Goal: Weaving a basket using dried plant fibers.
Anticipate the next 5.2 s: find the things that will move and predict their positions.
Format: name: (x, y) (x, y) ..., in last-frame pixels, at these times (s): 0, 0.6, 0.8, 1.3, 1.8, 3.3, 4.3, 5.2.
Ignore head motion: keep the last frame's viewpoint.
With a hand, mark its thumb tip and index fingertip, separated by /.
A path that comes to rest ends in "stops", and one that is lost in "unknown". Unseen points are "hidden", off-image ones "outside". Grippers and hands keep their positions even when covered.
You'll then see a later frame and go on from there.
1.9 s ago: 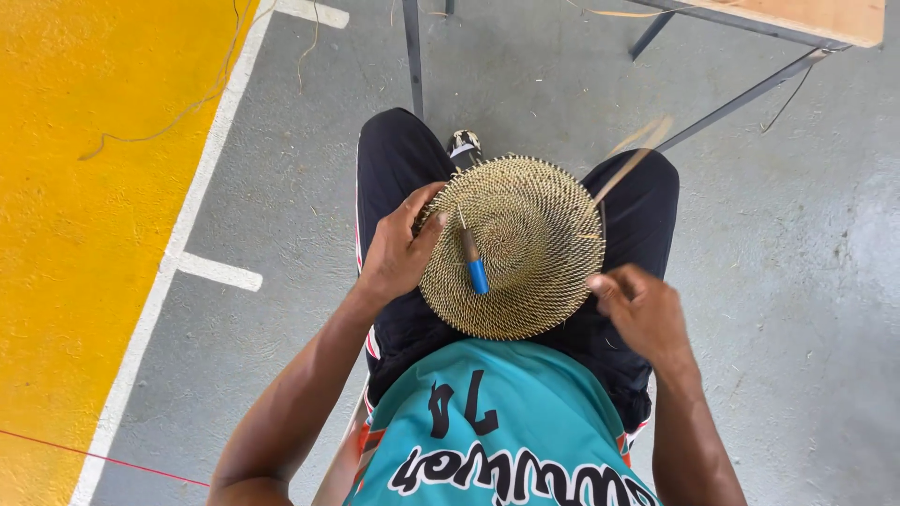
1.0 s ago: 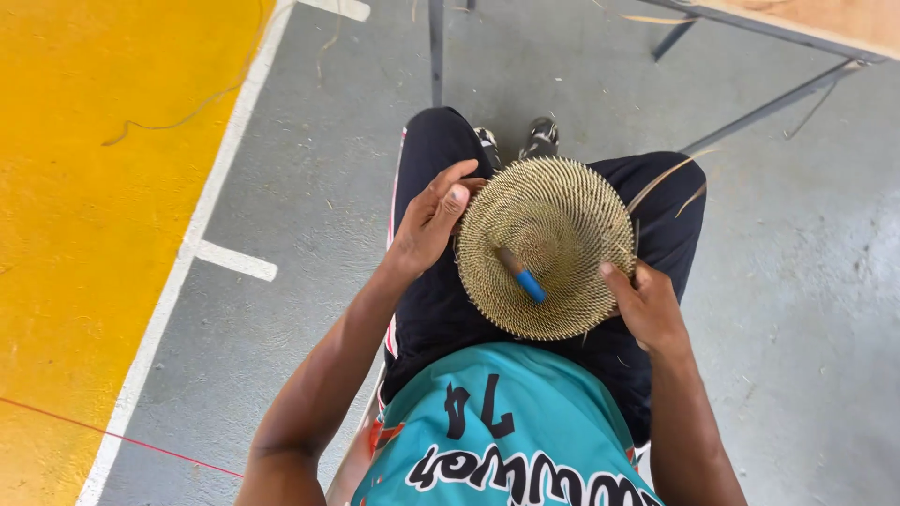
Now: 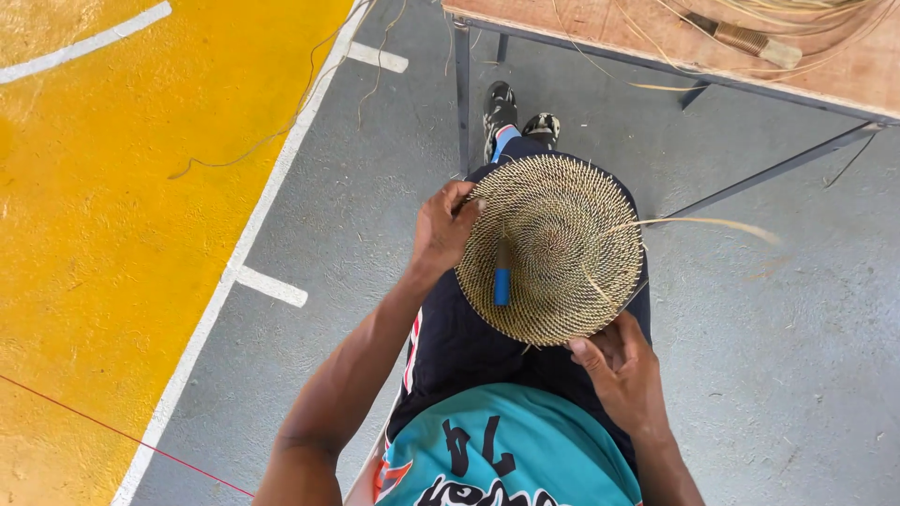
round woven basket: (548, 250) (537, 260) (537, 259) (535, 238) (535, 224) (525, 217) (486, 242) (517, 232)
small knife with wooden handle: (742, 39) (742, 39) (742, 39) hidden hidden hidden (615, 279) (755, 63)
brown cardboard template: hidden hidden hidden hidden hidden (684, 63) (542, 215) outside
short pale fiber strip: (703, 221) (700, 203) (678, 155) hidden hidden hidden hidden hidden
left hand: (479, 200)/(477, 192) (519, 176)/(518, 172) (516, 164)/(512, 161) (458, 184)/(457, 177) (566, 333)/(559, 306) (448, 196)/(447, 190) (450, 213)/(449, 200) (447, 226)/(435, 202)
right hand: (582, 339)/(599, 304) (758, 162)/(746, 168) (768, 59)/(756, 64) (761, 50)/(756, 43) outside (751, 141)/(758, 122) (608, 274)/(617, 242) outside/(733, 18)

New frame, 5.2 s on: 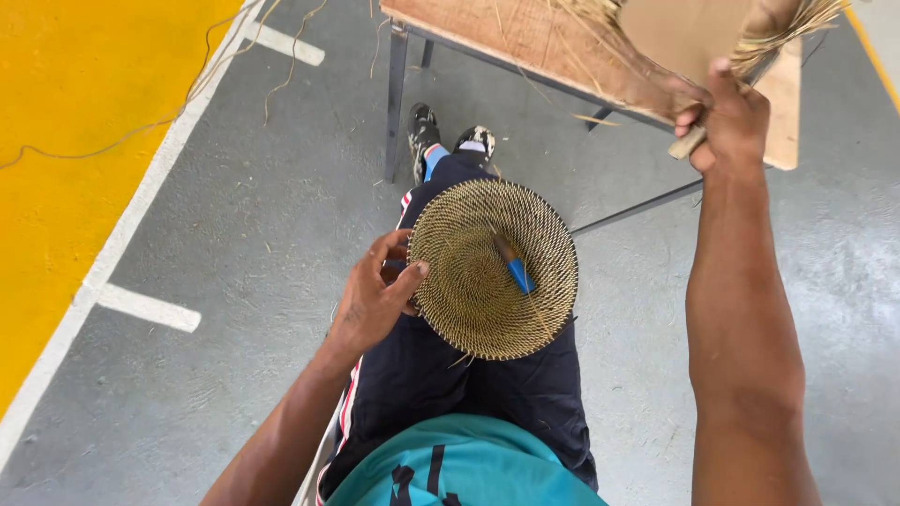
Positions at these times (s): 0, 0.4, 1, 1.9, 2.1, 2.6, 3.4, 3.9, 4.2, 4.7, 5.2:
round woven basket: (492, 268) (487, 245) (520, 250) stops
small knife with wooden handle: (710, 119) (763, 243) (598, 353) (578, 350) (578, 350) (581, 347) (599, 346) (609, 348) (679, 330) (582, 354) (586, 346)
left hand: (420, 262)/(401, 230) (415, 243)/(400, 213) (564, 345)/(557, 330) (555, 348)/(556, 332) stops
right hand: (722, 54)/(694, 74) (763, 218)/(742, 210) (590, 355)/(606, 327) (565, 353)/(598, 317) (564, 354)/(599, 319) (570, 350)/(602, 315) (588, 353)/(602, 321) (597, 355)/(603, 323) (687, 344)/(686, 325) (571, 355)/(597, 324) (575, 348)/(598, 321)

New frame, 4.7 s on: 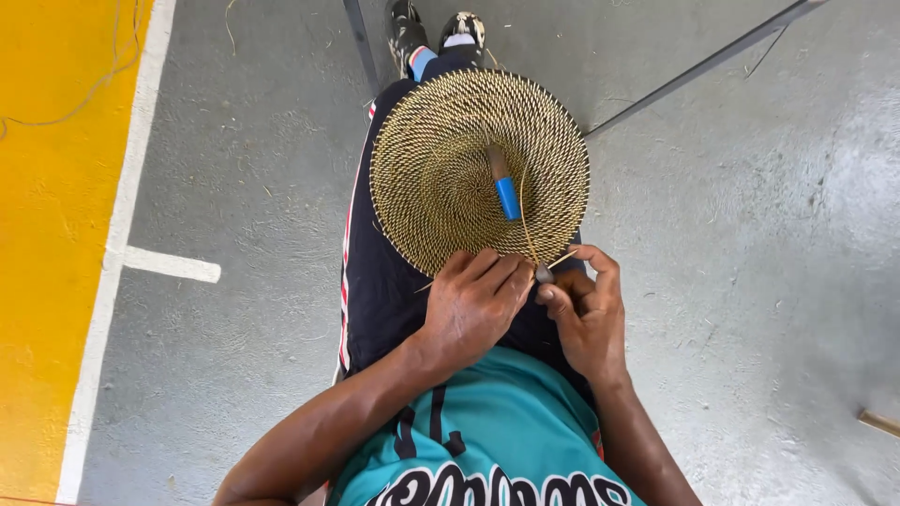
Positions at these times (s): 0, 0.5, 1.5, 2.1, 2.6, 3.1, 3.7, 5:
round woven basket: (480, 174) (477, 173) (474, 170) (471, 172) (472, 171) (466, 172) (458, 171) (461, 185)
small knife with wooden handle: (557, 284) (560, 275) (554, 280) (564, 272) (662, 244) (558, 275) (641, 245) (581, 258)
right hand: (544, 286)/(574, 249) (549, 278)/(573, 246) (540, 284)/(565, 252) (552, 277)/(572, 248) (656, 255)/(657, 235) (545, 277)/(568, 246) (637, 248)/(640, 232) (580, 268)/(582, 249)

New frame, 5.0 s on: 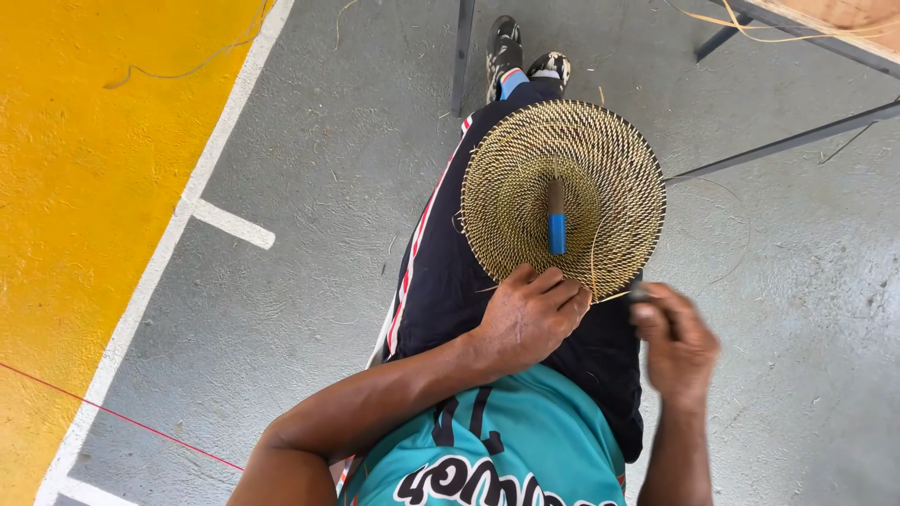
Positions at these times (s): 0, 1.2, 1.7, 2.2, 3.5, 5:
round woven basket: (562, 201) (548, 222) (532, 240) (555, 276) (541, 274) (541, 274)
small knife with wooden handle: (647, 298) (638, 299) (658, 286) (681, 313) outside outside
left hand: (579, 311)/(583, 294) (587, 327)/(592, 305) (605, 324)/(607, 300) (490, 66)/(487, 58) outside unknown
right hand: (644, 307)/(650, 289) (619, 286)/(624, 304) (630, 273)/(632, 285) (644, 304)/(656, 312) outside outside

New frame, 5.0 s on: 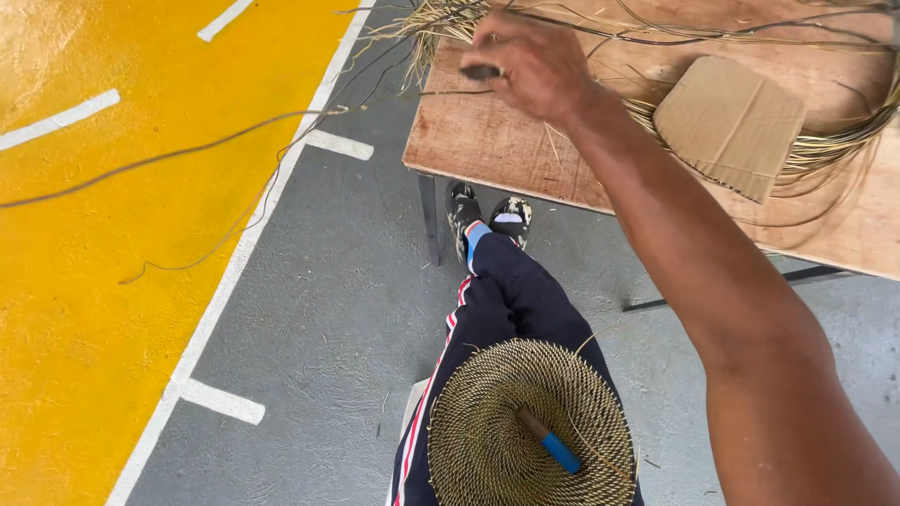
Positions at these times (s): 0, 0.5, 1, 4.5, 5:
small knife with wooden handle: (481, 72) (497, 106) (506, 111) outside outside
long dark fiber strand: hidden hidden (316, 265) (589, 336) (762, 420)
right hand: (491, 86)/(471, 72) (514, 110)/(494, 90) (516, 121)/(499, 97) (891, 479)/(879, 475) outside/(880, 470)

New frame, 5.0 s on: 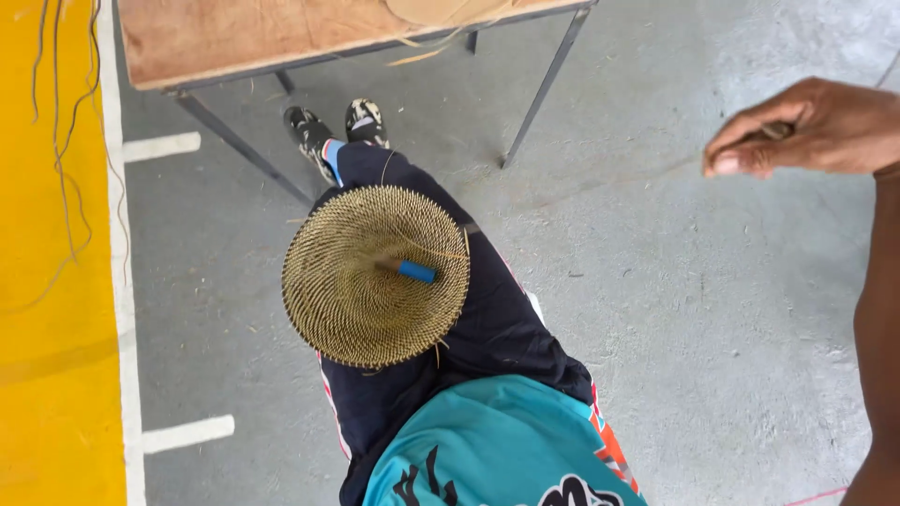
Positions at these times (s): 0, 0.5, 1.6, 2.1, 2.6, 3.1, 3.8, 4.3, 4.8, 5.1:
small knife with wooden handle: (773, 131) (570, 265) (530, 263) (529, 266) (533, 247) (529, 242) (515, 253) (528, 244) (523, 239) (516, 234)
long dark fiber strand: (605, 183) (526, 261) (501, 264) (502, 234) (500, 224) (510, 201) (485, 227) (491, 222) (495, 208) (488, 198)
right hand: (721, 169)/(702, 169) (556, 253)/(544, 252) (517, 236)/(495, 245) (491, 254)/(472, 233) (492, 236)/(473, 220) (502, 225)/(486, 211) (485, 239)/(468, 233) (502, 215)/(484, 219) (485, 225)/(470, 200) (480, 215)/(466, 193)

